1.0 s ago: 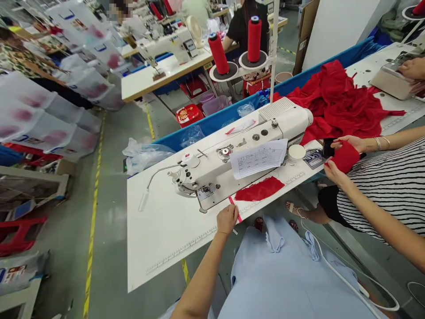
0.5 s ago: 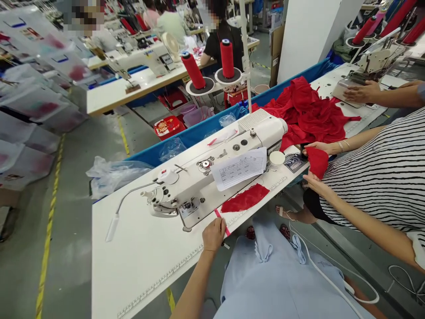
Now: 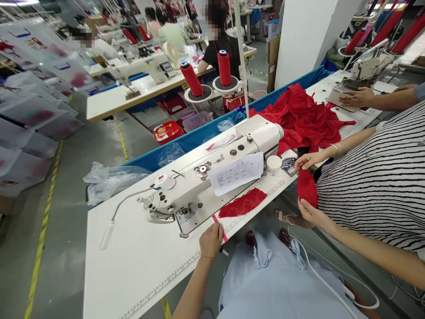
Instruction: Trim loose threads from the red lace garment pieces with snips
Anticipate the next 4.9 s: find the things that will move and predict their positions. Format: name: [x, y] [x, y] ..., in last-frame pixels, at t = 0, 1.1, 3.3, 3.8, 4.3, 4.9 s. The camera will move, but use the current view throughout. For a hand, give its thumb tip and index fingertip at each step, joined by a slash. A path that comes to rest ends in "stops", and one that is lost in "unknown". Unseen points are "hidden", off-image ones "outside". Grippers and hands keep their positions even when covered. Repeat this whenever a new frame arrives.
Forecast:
red fabric bra cup: [307, 189] [307, 189] [285, 212] [271, 223] [254, 231] [265, 232]
small thread snips: hidden hidden hidden hidden [342, 262] [273, 246]
left hand: [220, 225]/[218, 231] [220, 225]/[219, 231] [279, 209]/[278, 216] [264, 216]/[265, 218] [252, 221]/[255, 220] [261, 226]/[266, 223]
right hand: [307, 210]/[299, 201] [305, 224]/[297, 214] [290, 225]/[285, 216] unknown

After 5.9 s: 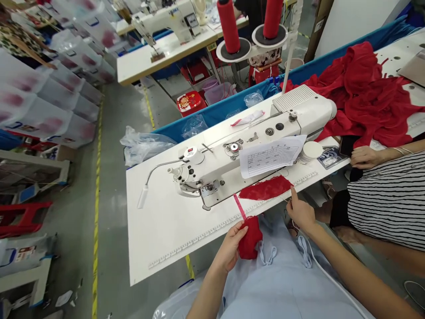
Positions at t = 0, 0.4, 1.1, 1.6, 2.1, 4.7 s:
red fabric bra cup: [250, 238] [259, 238] [286, 225] [288, 225] [288, 229] [316, 214]
small thread snips: [292, 202] [291, 205] [314, 217] [315, 216] [314, 214] [335, 213]
left hand: [250, 225]/[252, 221] [262, 229]/[264, 226] [274, 217]/[280, 215] [267, 208]/[278, 212] [271, 216]/[279, 220] [320, 263]/[306, 276]
right hand: [289, 203]/[290, 187] [289, 205]/[286, 193] [305, 214]/[304, 221] [307, 213]/[306, 220] [306, 214]/[305, 219] [324, 209]/[319, 209]

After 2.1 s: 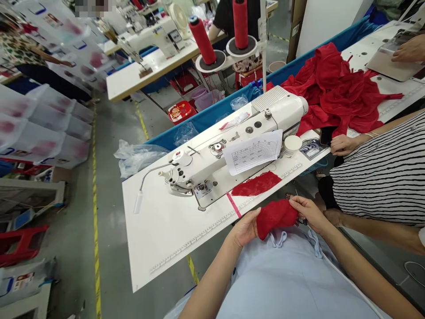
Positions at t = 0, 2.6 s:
red fabric bra cup: [276, 217] [299, 199]
small thread snips: [298, 200] [314, 196]
left hand: [260, 207]/[268, 210] [294, 236]/[286, 250]
right hand: [289, 201]/[292, 207] [304, 193]/[302, 195]

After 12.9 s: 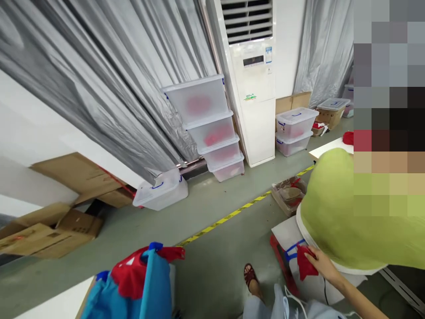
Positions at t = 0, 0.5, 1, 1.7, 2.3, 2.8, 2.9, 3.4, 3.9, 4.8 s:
red fabric bra cup: [306, 262] [266, 209] [259, 178] [282, 167] [307, 166] [298, 156] [295, 156] [281, 152] [321, 161] [319, 150]
flat red lace panel: hidden hidden [211, 178] hidden hidden [314, 140] [318, 139] [314, 137] [338, 158] [346, 155]
small thread snips: hidden [279, 206] [263, 179] [289, 170] [310, 170] [296, 160] [291, 158] [278, 154] [287, 152] [303, 149]
right hand: [301, 251]/[300, 255] [272, 203]/[273, 209] [260, 180]/[260, 181] [287, 167]/[286, 170] [309, 167]/[313, 169] [298, 157]/[301, 163] [293, 155]/[296, 162] [282, 151]/[282, 158] [319, 164]/[323, 169] [314, 153]/[309, 158]

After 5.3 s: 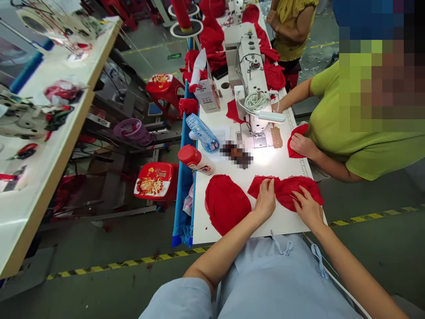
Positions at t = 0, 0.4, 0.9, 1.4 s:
left hand: [271, 195]/[275, 179] [263, 201]/[273, 189] [270, 205]/[282, 198] [278, 226]/[285, 222]
right hand: [295, 197]/[292, 191] [293, 198]/[293, 190] [294, 204]/[290, 202] [300, 223]/[296, 220]

